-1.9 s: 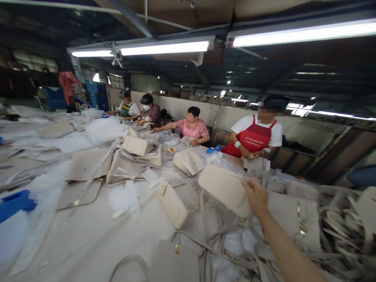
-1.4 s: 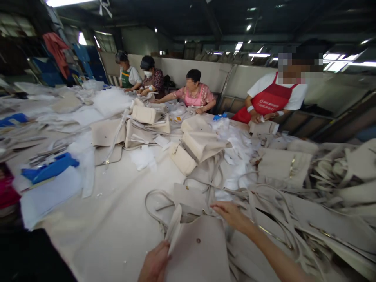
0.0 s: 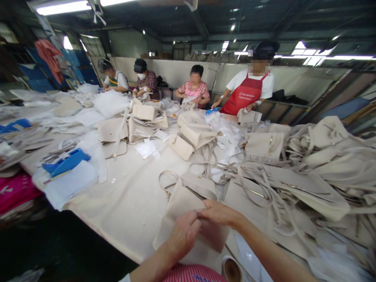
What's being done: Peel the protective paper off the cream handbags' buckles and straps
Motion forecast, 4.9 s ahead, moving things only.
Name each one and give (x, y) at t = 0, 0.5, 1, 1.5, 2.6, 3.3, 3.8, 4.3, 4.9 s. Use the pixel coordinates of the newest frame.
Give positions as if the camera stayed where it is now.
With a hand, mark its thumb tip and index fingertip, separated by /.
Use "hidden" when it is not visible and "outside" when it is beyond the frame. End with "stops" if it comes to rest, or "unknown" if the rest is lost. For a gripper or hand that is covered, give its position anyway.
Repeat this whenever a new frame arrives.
cream handbag with gold flap buckle: (191, 226) (187, 221) (192, 212) (193, 226) (194, 230) (192, 229) (193, 229) (191, 222) (194, 236)
left hand: (202, 228)/(201, 232) (150, 196)/(152, 184) unknown
right hand: (198, 212)/(204, 216) (190, 251)/(190, 247) (190, 257)/(187, 249) (217, 213)/(206, 210) (211, 229)/(204, 217) (206, 230)/(196, 218) (207, 226)/(198, 216) (227, 215)/(219, 225) (234, 249)/(220, 234)

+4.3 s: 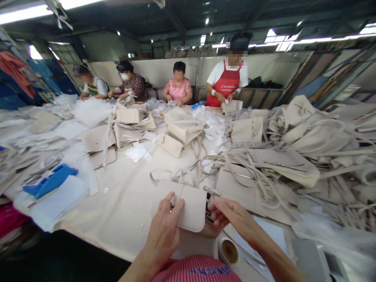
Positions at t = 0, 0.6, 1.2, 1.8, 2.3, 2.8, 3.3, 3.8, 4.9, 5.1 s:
cream handbag with gold flap buckle: (185, 215) (193, 229) (190, 226) (187, 227) (184, 228) (182, 227) (184, 223) (182, 228) stops
left hand: (170, 227)/(184, 201) (177, 202)/(186, 191) (179, 202)/(188, 193) (207, 215)/(207, 223) (213, 225)/(210, 229) (211, 215)/(214, 213) (208, 207)/(212, 212) (205, 207)/(205, 211) (219, 218)/(213, 225) (219, 217)/(216, 224)
right hand: (212, 201)/(208, 212) (222, 231)/(210, 220) (216, 212)/(208, 205) (224, 235)/(214, 226) (224, 244)/(213, 231) (224, 242)/(215, 236) (223, 237)/(217, 238) (213, 237)/(211, 243) (223, 213)/(218, 211) (225, 215)/(222, 216)

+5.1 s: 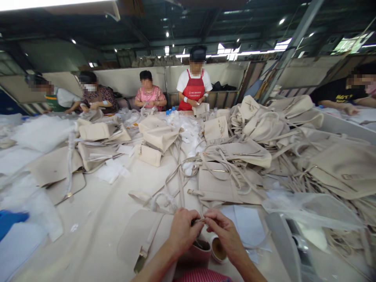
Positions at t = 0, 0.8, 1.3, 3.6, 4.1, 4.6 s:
cream handbag with gold flap buckle: (166, 247) (165, 248) (165, 245) hidden (180, 237) (170, 248)
strip of clear tape: hidden hidden hidden (358, 255) (235, 216) hidden
right hand: (206, 218)/(205, 220) (209, 220)/(211, 224) (214, 223)/(211, 223) (337, 234)/(323, 225) (246, 228)/(232, 230) unknown

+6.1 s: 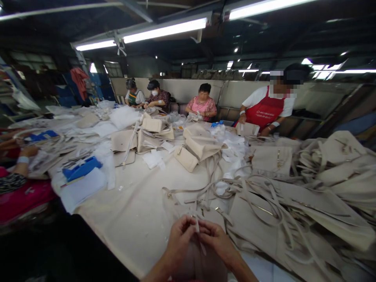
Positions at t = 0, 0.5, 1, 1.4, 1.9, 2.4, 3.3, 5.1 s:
cream handbag with gold flap buckle: (197, 252) (192, 252) (193, 254) (192, 251) (191, 252) (193, 253) (191, 253) (186, 254)
left hand: (196, 229)/(196, 227) (193, 238)/(189, 237) (191, 237)/(186, 237) (194, 234)/(188, 235) (191, 239)/(191, 237) (194, 246)/(194, 241) (196, 247)/(194, 240) (189, 265)/(193, 251)
right hand: (196, 234)/(192, 226) (192, 234)/(190, 222) (193, 239)/(194, 228) (193, 235)/(194, 227) (194, 239)/(195, 234) (194, 240)/(197, 235) (193, 243)/(198, 240) (190, 269)/(190, 262)

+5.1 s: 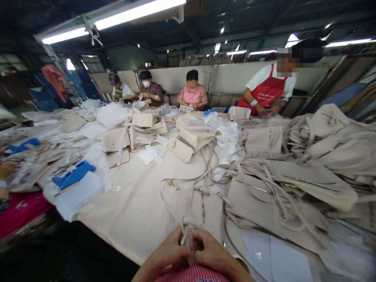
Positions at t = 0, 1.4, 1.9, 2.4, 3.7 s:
cream handbag with gold flap buckle: (188, 244) (197, 242) hidden hidden (189, 251)
white protective paper sheet: hidden (287, 261) (287, 261) (286, 262) outside
left hand: (191, 254)/(194, 240) (196, 223)/(193, 232) unknown
right hand: (192, 257)/(193, 251) (234, 270)/(234, 258) (284, 265)/(280, 256) (295, 265)/(288, 258) (206, 270)/(202, 274)

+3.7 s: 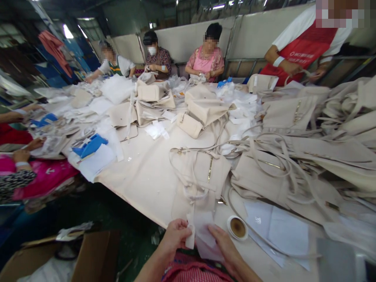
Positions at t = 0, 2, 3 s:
white protective paper sheet: (204, 235) (194, 229) (191, 230)
left hand: (193, 229)/(188, 229) (185, 238)/(186, 236) (184, 250)/(188, 251)

